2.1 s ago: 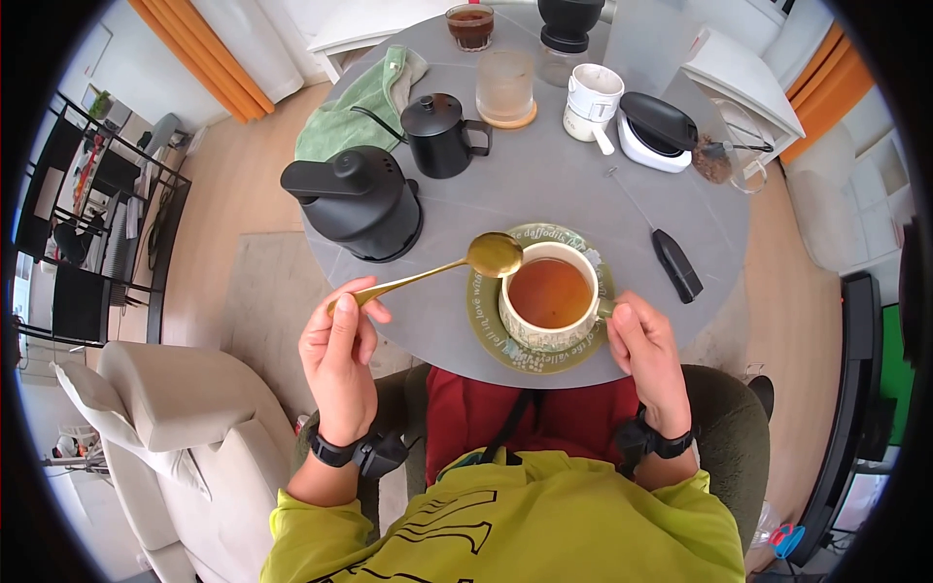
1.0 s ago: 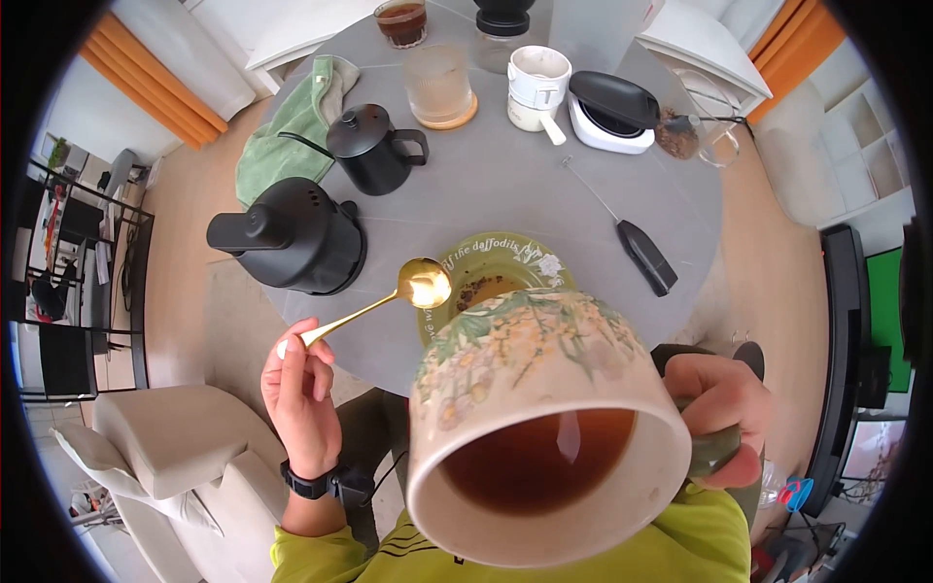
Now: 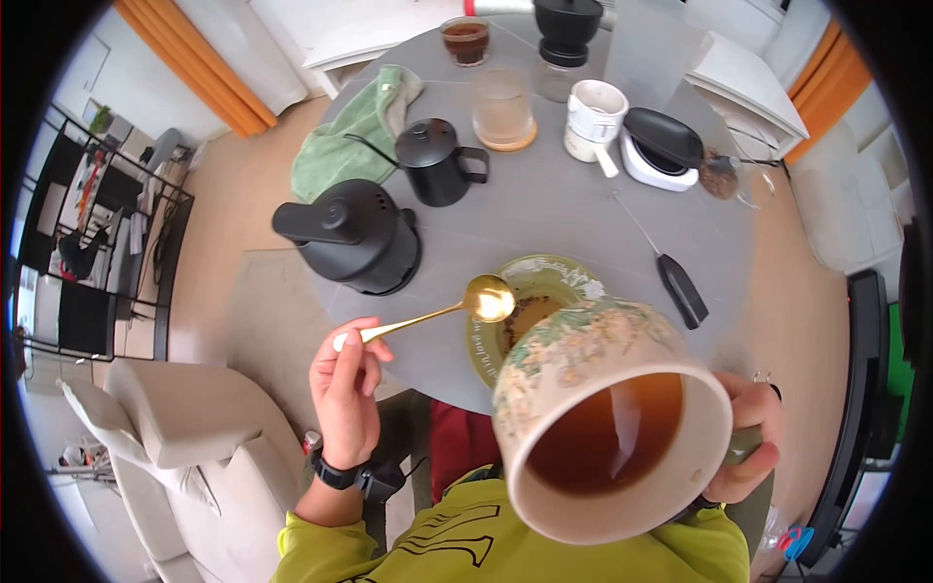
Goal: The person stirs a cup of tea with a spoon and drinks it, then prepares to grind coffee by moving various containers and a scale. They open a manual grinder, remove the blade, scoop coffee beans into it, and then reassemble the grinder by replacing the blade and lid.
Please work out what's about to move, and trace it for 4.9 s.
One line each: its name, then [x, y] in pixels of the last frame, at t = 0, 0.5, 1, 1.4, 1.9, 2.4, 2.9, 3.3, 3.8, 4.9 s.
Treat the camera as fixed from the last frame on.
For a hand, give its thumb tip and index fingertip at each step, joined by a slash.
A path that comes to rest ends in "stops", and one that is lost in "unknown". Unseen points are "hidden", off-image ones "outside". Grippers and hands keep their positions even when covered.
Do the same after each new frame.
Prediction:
floral teacup: [609, 420] [599, 411] [606, 327] [565, 324] [544, 329] stops
gold spoon: [440, 312] [437, 313] [433, 308] [430, 306] [430, 309] [436, 310] [469, 337] [508, 332] [467, 311] [480, 301]
left hand: [349, 333]/[373, 319] [346, 335]/[372, 321] [340, 336]/[365, 319] [338, 339]/[361, 320] [337, 343]/[360, 324] [340, 343]/[365, 324] [396, 364]/[412, 343] [461, 358]/[469, 337] [394, 361]/[404, 334] [445, 339]/[434, 341]
right hand: [735, 473]/[692, 432] [751, 456]/[689, 425] [731, 361]/[676, 371] [649, 345]/[626, 367] [613, 348]/[601, 372] [612, 345]/[603, 372] [612, 348]/[600, 365] [613, 352]/[604, 373] [611, 355]/[602, 365] [616, 366]/[614, 346]

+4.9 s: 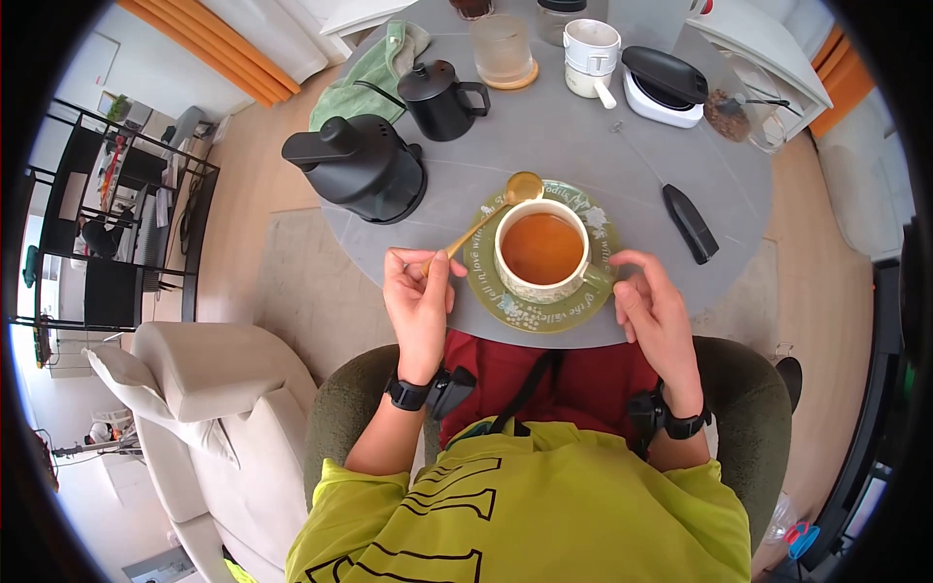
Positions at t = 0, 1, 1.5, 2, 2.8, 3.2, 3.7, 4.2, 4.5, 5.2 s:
floral teacup: [541, 252] [541, 222] [549, 187] stops
gold spoon: [481, 223] [488, 216] [496, 186] stops
green saucer: [541, 258] [541, 231] [547, 199] stops
black gooseneck kettle: [436, 101] [436, 101] [436, 101] [436, 101] [437, 99] [441, 99] [434, 32] outside [719, 36] [708, 39]
left hand: [443, 255]/[433, 257] [462, 228]/[474, 223] [473, 200]/[481, 197] [451, 328]/[458, 327] [507, 405]/[490, 400] [504, 399]/[489, 394] stops
right hand: [615, 285]/[614, 267] [618, 243]/[608, 231] [622, 193]/[610, 193] [648, 104]/[631, 106] [464, 87]/[478, 87] [462, 94]/[480, 100] [476, 10]/[485, 28] outside/[751, 7] [771, 24]/[783, 55] outside/[751, 17]

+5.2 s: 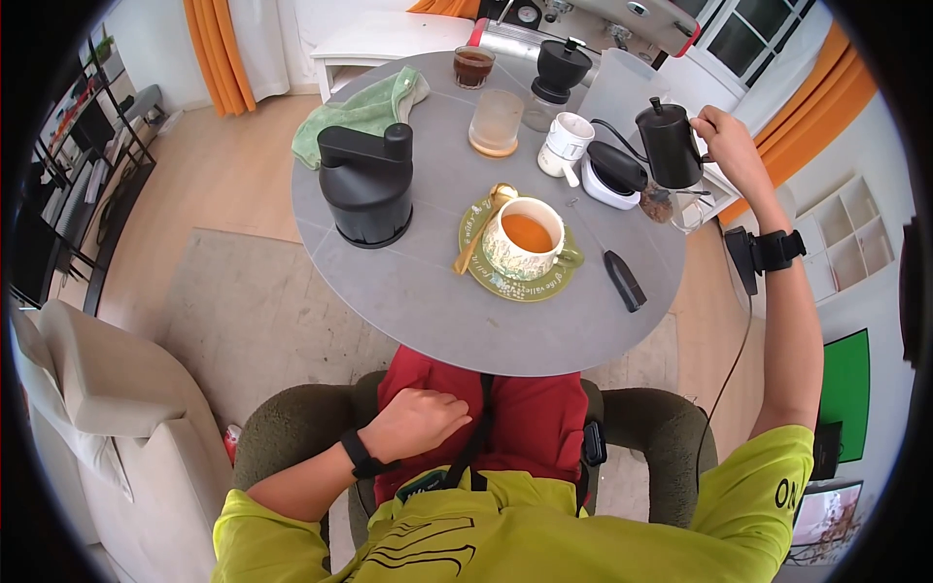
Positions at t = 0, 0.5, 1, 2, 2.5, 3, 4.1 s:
black gooseneck kettle: [669, 144] [668, 128] [672, 119] [658, 109] [655, 114] [654, 93] [432, 140]
right hand: [694, 115]/[703, 131] [683, 96]/[694, 104] [683, 84]/[696, 89] [666, 80]/[675, 79] [664, 85]/[675, 86] [697, 96]/[693, 116] [461, 130]/[459, 138]

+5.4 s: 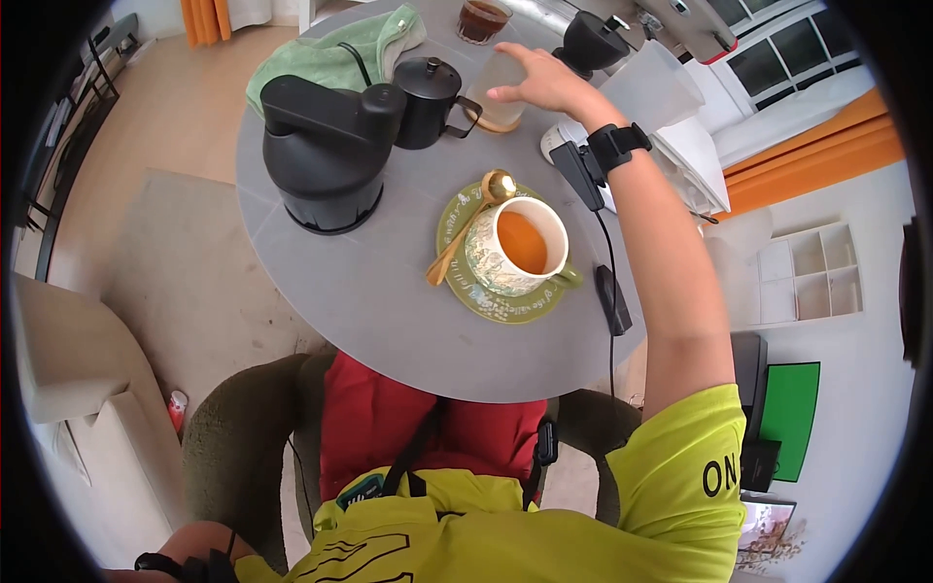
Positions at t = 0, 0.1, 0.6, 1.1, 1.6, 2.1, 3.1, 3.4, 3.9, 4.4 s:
white ceramic filter cup: [592, 126] [592, 126] [592, 126] [592, 126] [592, 126] [591, 120] [573, 116] stops
right hand: [488, 95]/[496, 48] [485, 95]/[493, 49] [497, 92]/[497, 51] [491, 92]/[499, 47] [588, 108]/[606, 72] [573, 132]/[607, 90] [566, 170]/[575, 183] [570, 168]/[574, 182] [575, 162]/[590, 166] [556, 117]/[591, 79]

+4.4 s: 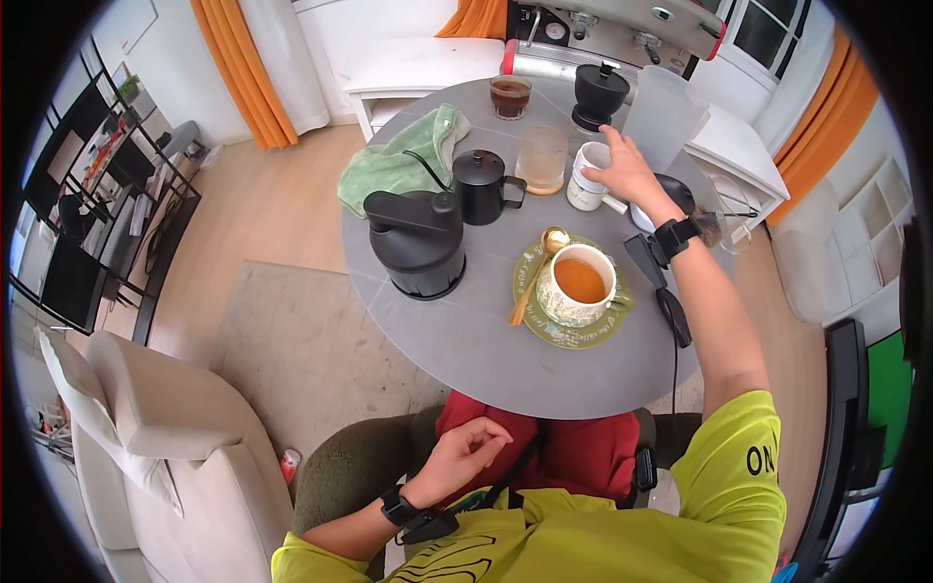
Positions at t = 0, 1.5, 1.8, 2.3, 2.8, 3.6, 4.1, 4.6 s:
white ceramic filter cup: [593, 165] [549, 124] stops
small white cup with straight handle: [586, 194] [586, 194] [588, 187] [586, 185] [619, 113] [569, 81] [565, 54] [558, 79]
right hand: [584, 170]/[603, 127] [611, 153]/[622, 164] [613, 203]/[624, 210] [596, 197]/[589, 215] [634, 124]/[624, 137] [589, 98]/[604, 105] [588, 84]/[609, 87] [583, 105]/[601, 106]

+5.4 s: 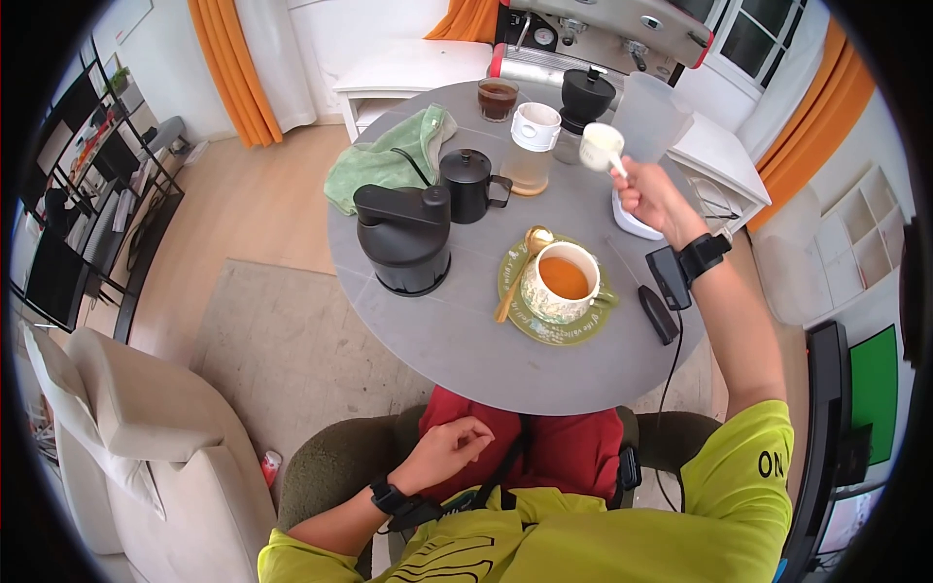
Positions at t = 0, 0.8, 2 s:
small white cup with straight handle: [601, 147] [579, 188] [578, 189]
black handheld milk frother: [657, 313] [657, 313] [695, 291]
right hand: [623, 157]/[613, 172] [600, 199]/[592, 216] [695, 264]/[684, 264]

